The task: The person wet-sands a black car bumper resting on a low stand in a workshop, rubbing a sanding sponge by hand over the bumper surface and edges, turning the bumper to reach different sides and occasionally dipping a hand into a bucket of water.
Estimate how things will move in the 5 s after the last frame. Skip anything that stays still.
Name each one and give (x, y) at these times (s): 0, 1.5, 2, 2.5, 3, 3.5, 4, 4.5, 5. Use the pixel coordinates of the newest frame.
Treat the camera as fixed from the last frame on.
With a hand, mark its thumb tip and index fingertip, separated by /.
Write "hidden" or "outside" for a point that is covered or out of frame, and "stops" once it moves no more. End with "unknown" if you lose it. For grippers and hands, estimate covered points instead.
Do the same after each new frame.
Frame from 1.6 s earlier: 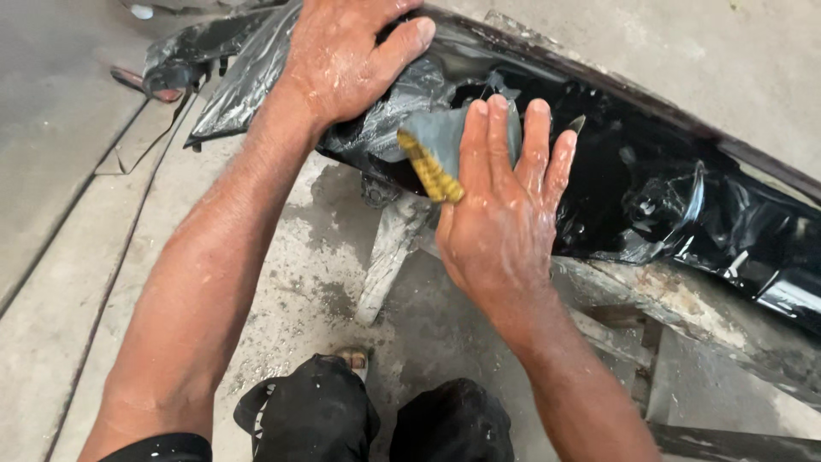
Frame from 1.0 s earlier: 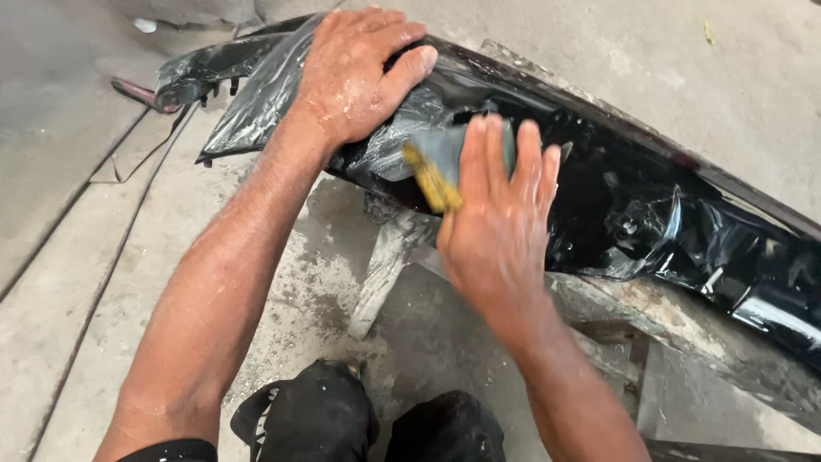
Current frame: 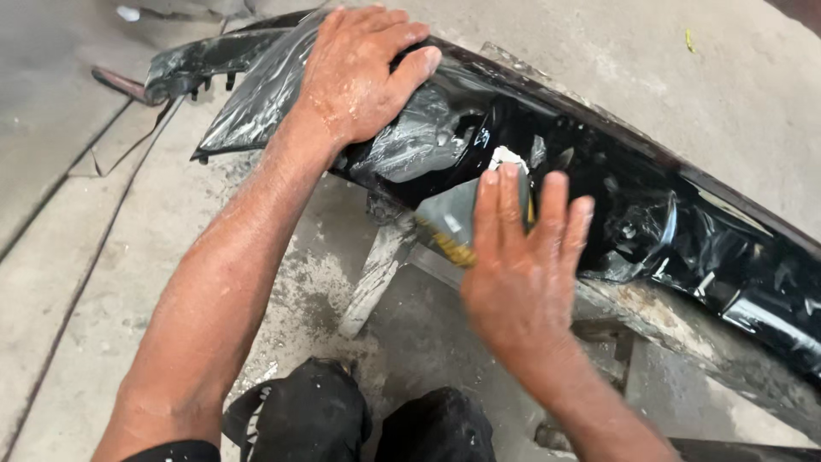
yellow sanding sponge wrapped in grey sandpaper: (471, 216) (612, 128) (536, 164) (446, 199) (482, 161) (478, 153) (456, 160) (452, 150) (420, 160)
left hand: (431, 55)/(424, 25) (515, 262)/(561, 204) (522, 180)/(542, 119) (412, 211)/(447, 164) (436, 187)/(478, 134) (446, 172)/(492, 111) (416, 171)/(457, 118) (414, 194)/(429, 129) (403, 177)/(394, 109)
right hand: (492, 229)/(502, 163) (600, 140)/(603, 129) (698, 87)/(597, 123) (603, 72)/(579, 66) (587, 73)/(567, 76) (580, 72)/(560, 77) (576, 69)/(557, 70) (596, 61)/(571, 66) (604, 58)/(577, 66)

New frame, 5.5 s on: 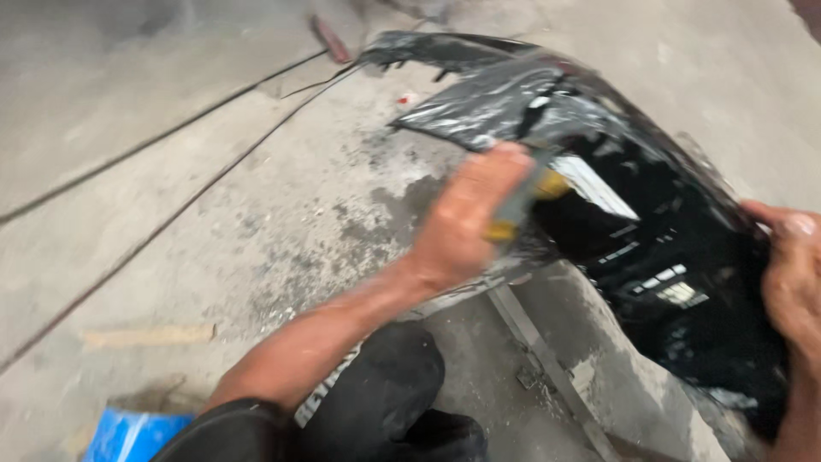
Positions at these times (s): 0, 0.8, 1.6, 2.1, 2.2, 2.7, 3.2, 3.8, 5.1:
yellow sanding sponge wrapped in grey sandpaper: (523, 195) (562, 132) (560, 218) (553, 170) (517, 189) (570, 149) (556, 129) (638, 205) (577, 273)
left hand: (507, 216)/(516, 166) (526, 154)/(563, 114) (529, 232)/(580, 183) (519, 194)/(545, 158) (511, 190)/(543, 154) (560, 158)/(592, 133) (539, 133)/(531, 129) (595, 210)/(643, 205) (540, 276)/(591, 239)
right hand: (794, 211)/(753, 213) (780, 224)/(747, 217) (766, 220)/(740, 215) (771, 213)/(748, 209) (767, 216)/(738, 209) (753, 217)/(728, 212) (751, 222)/(728, 213) (746, 226)/(724, 218) (747, 227)/(730, 236)

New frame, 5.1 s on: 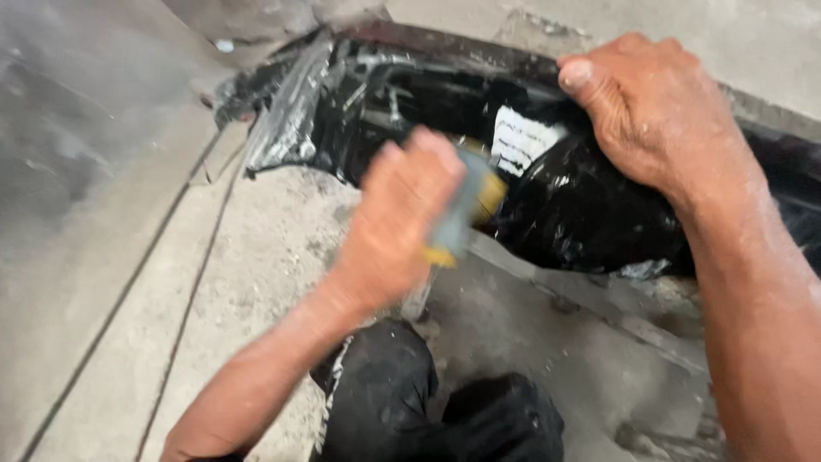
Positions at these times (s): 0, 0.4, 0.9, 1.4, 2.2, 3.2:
yellow sanding sponge wrapped in grey sandpaper: (459, 203) (533, 192) (542, 202) (564, 230) (591, 147) (567, 125)
left hand: (435, 223)/(445, 166) (485, 223)/(507, 169) (518, 207)/(526, 146) (531, 260)/(543, 197) (549, 189)/(588, 110) (532, 161)/(541, 91)
right hand: (567, 68)/(581, 80) (575, 67)/(576, 66) (575, 65)/(573, 64) (574, 59)/(568, 62) (657, 15)/(616, 32) (652, 7)/(602, 34)

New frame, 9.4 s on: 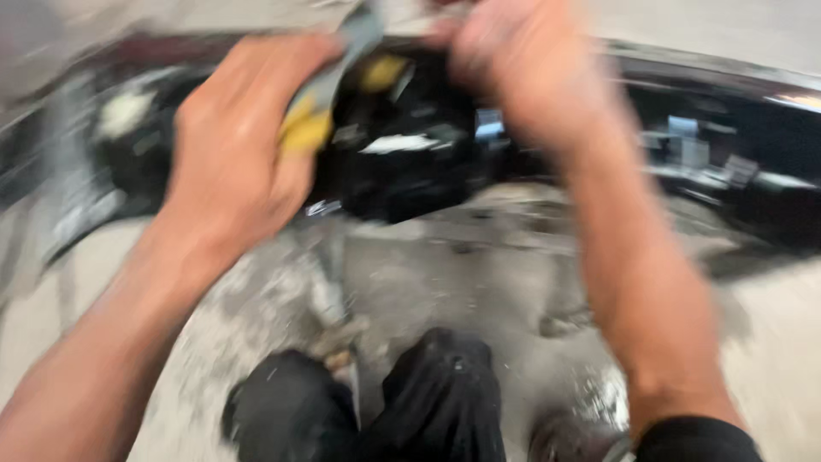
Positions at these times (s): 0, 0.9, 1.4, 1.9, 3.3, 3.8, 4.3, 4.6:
yellow sanding sponge wrapped in grey sandpaper: (331, 90) (562, 272) (638, 163) (608, 107) (559, 89) (631, 71) (528, 193) (464, 221)
left hand: (306, 132)/(335, 57) (471, 246)/(481, 178) (425, 244)/(459, 139) (450, 215)/(459, 90) unknown
right hand: (436, 22)/outside (533, 255)/(561, 201) (605, 154)/(619, 137) (552, 145)/(579, 89) (525, 158)/(560, 139) (559, 89)/(601, 58) (520, 221)/(529, 157) (463, 239)/(495, 165)

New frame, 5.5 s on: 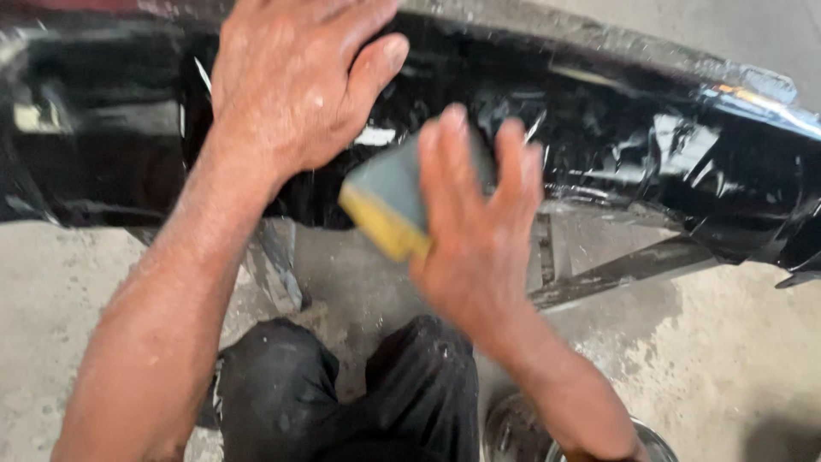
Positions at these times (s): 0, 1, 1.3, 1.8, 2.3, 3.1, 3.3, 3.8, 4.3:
yellow sanding sponge wrapped in grey sandpaper: (408, 193) (560, 90) (591, 84) (488, 145) (407, 151) (359, 204) (381, 219) (387, 224) (391, 239)
left hand: (391, 48)/(382, 17) (390, 34)/outside (391, 33)/(383, 2) outside outside outside outside (348, 12)/(366, 16) (358, 3)/(367, 16)
right hand: (436, 211)/(439, 127) (595, 88)/(504, 62) (553, 116)/(544, 66) (532, 156)/(491, 79) (473, 157)/(405, 82) (413, 199)/(390, 140) (409, 213)/(384, 150) (418, 237)/(415, 182) (408, 224)/(393, 172)

